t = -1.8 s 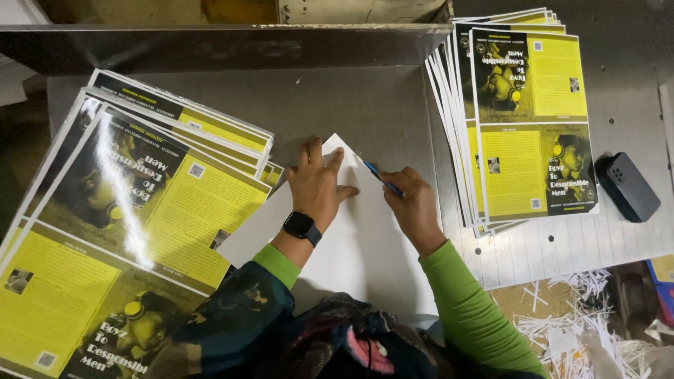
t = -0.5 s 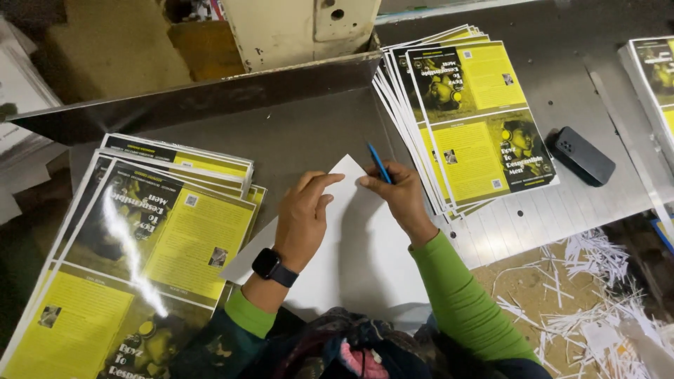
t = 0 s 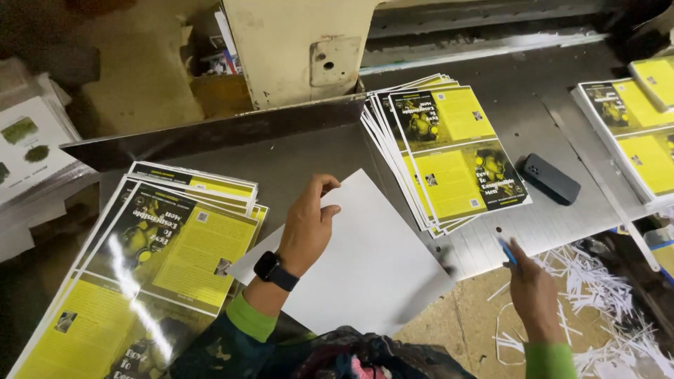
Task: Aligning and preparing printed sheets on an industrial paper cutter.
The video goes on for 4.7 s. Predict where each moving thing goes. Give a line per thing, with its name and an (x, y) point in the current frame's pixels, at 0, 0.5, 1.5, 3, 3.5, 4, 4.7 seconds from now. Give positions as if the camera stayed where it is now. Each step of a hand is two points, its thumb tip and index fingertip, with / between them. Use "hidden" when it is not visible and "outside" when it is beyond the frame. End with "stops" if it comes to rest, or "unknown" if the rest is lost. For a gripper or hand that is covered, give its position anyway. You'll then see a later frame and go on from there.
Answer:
blue utility knife: (508, 252) (463, 256) (521, 259) (509, 277) (427, 280) (419, 264) (442, 261)
yellow and black printed sheet with white back: (345, 258) (378, 277) (423, 243) (320, 176) (338, 171) (333, 172) (356, 183)
left hand: (335, 208)/(336, 187) (402, 231)/(415, 202) (333, 289)/(326, 269) (253, 245)/(251, 244) (263, 247)/(246, 277) (256, 253)/(247, 283) (307, 287)/(300, 270)
right hand: (513, 262)/(511, 238) (438, 256)/(448, 263) (487, 258)/(495, 260) (464, 277)/(470, 267) (411, 275)/(394, 272) (399, 268)/(385, 260) (443, 251)/(405, 246)

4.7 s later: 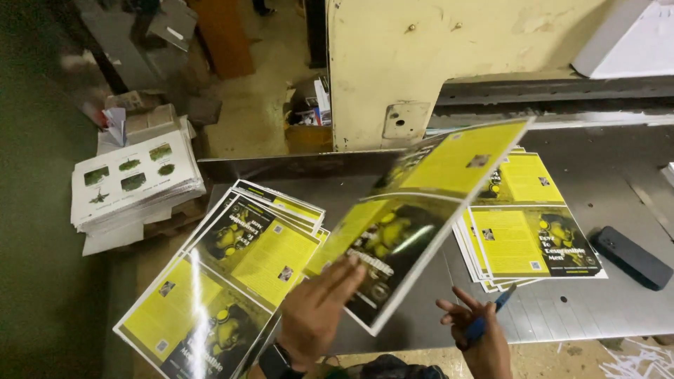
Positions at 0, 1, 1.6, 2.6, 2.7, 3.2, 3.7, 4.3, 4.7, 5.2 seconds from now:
blue utility knife: (492, 310) (467, 315) (497, 315) (530, 338) (514, 336) (581, 340) outside (563, 264) (559, 258) (511, 274)
yellow and black printed sheet with white back: (413, 205) (404, 264) (429, 242) (485, 234) (474, 231) (410, 274) (504, 277) (509, 200) (503, 200) (496, 196)
left hand: (361, 285)/(358, 268) (341, 333)/(349, 295) (340, 312)/(370, 288) (363, 295)/(336, 256) (378, 288)/(344, 271) (322, 265)/(327, 255) (295, 258)/(300, 244) (276, 280)/(277, 262) (301, 299)/(280, 261) (285, 295)/(283, 269)
right hand: (493, 298)/(454, 289) (443, 326)/(449, 316) (465, 319)/(475, 310) (490, 330)/(498, 319) (476, 327)/(484, 314) (553, 337)/(556, 315) (574, 366)/(576, 361) (528, 251)/(537, 262) (530, 263)/(546, 285) (488, 283)/(487, 281)

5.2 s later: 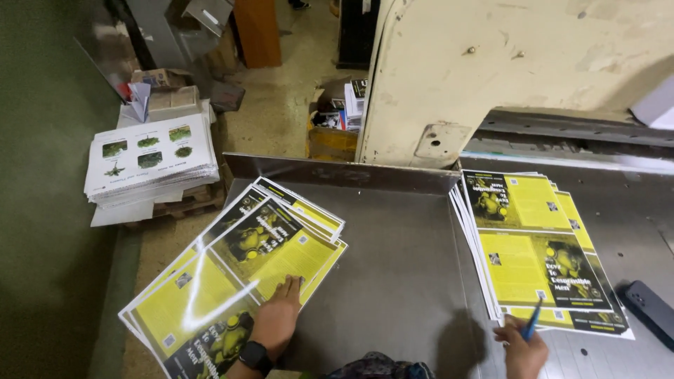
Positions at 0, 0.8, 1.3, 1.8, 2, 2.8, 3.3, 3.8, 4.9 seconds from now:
blue utility knife: (533, 319) (420, 317) (462, 343) (483, 353) (493, 355) (527, 372) (535, 370) (475, 365) (460, 337)
yellow and black printed sheet with white back: (237, 286) (299, 305) (330, 304) (360, 302) (375, 301) (408, 299) (415, 291) (397, 291) (346, 277)
left hand: (295, 304)/(296, 277) (305, 341)/(303, 319) (249, 302)/(243, 292) (267, 292)/(265, 272) (278, 287)/(283, 269) (311, 282)/(315, 265) (318, 285)/(322, 265) (329, 276)/(333, 255) (277, 234)/(292, 222)
right hand: (506, 323)/(506, 321) (397, 334)/(400, 324) (436, 353)/(436, 346) (455, 362)/(455, 355) (465, 362)/(463, 355) (492, 371)/(493, 365) (499, 369)/(503, 363) (433, 361)/(454, 324) (425, 340)/(443, 331)

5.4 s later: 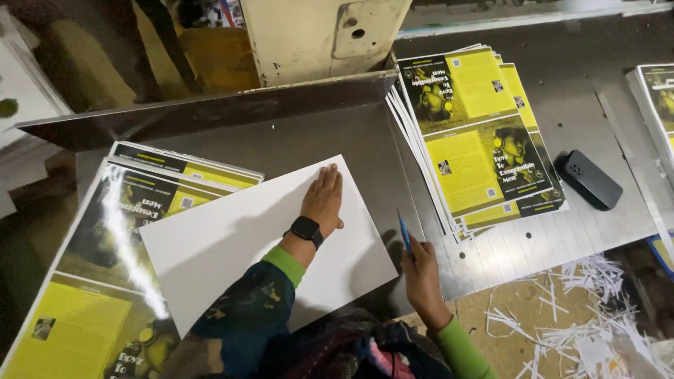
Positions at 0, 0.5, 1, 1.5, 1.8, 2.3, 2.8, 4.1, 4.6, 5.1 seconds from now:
blue utility knife: (405, 236) (359, 181) (358, 182) (377, 210) (405, 216) (400, 174) (488, 257) (420, 286) (384, 240) (409, 258)
yellow and black printed sheet with white back: (263, 247) (258, 246) (257, 246) (260, 247) (276, 251) (297, 274) (273, 269) (271, 171) (236, 149) (246, 204)
left hand: (340, 225)/(338, 173) (332, 206)/(338, 168) (334, 211)/(339, 170) (332, 216)/(337, 171) (309, 188)/(299, 172) (325, 208)/(324, 202) (258, 196)/(259, 189) (92, 209)/(83, 202) (78, 228)/(72, 217) (155, 224)/(54, 221)
right hand: (406, 252)/(407, 231) (363, 191)/(360, 177) (362, 196)/(357, 182) (376, 219)/(375, 205) (402, 221)/(400, 218) (374, 186)/(383, 185) (460, 260)/(461, 276) (390, 310)/(394, 277) (358, 245)/(365, 227) (379, 263)/(386, 258)

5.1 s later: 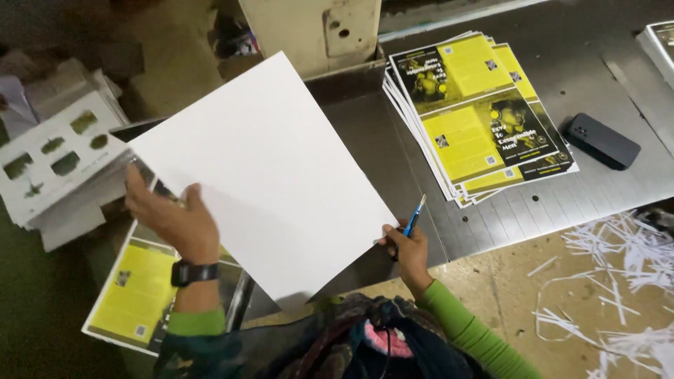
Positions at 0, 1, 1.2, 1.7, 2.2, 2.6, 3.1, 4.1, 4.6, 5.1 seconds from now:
blue utility knife: (413, 221) (361, 182) (360, 181) (361, 183) (371, 198) (380, 211) (387, 223) (410, 258) (415, 263) (404, 223)
yellow and black printed sheet with white back: (269, 179) (287, 195) (289, 196) (290, 197) (290, 196) (287, 196) (285, 194) (285, 192) (284, 193) (297, 202)
left hand: (197, 180)/(133, 168) (350, 213)/(349, 184) (348, 210)/(350, 184) (350, 214)/(351, 184) (350, 224)/(356, 191) (349, 224)/(357, 194) (359, 225)/(357, 194) (378, 232)/(357, 193) (376, 235)/(353, 193) (267, 143)/(257, 132)
right hand: (385, 226)/(393, 223) (366, 191)/(360, 177) (365, 190)/(358, 175) (367, 195)/(359, 183) (379, 209)/(370, 196) (386, 222)/(379, 209) (393, 234)/(386, 220) (414, 269)/(407, 253) (426, 283)/(417, 260) (393, 233)/(398, 226)

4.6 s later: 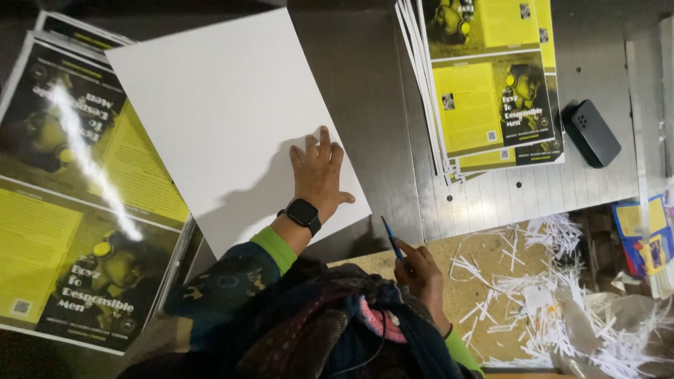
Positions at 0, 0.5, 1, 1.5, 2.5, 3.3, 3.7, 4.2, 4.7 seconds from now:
blue utility knife: (394, 242) (390, 196) (363, 125) (385, 199) (525, 294) (426, 236) (457, 213) (465, 205) (467, 195)
yellow and black printed sheet with white back: (242, 132) (260, 147) (253, 126) (226, 140) (249, 164) (265, 186) (253, 172) (240, 122) (250, 133)
left hand: (352, 201)/(334, 147) (219, 49)/(204, 27) (193, 19)/(189, 14) (144, 26)/(139, 20) (73, 106)/(67, 98) (49, 153)/(49, 151) (68, 188)/(60, 184) (33, 178)/(19, 174) (75, 193)/(45, 187)
right hand: (400, 264)/(398, 240) (376, 206)/(381, 197) (342, 144)/(355, 138) (370, 211)/(371, 207) (505, 313)/(531, 286) (398, 243)/(407, 253) (431, 210)/(421, 202) (428, 208)/(433, 201) (433, 198)/(436, 194)

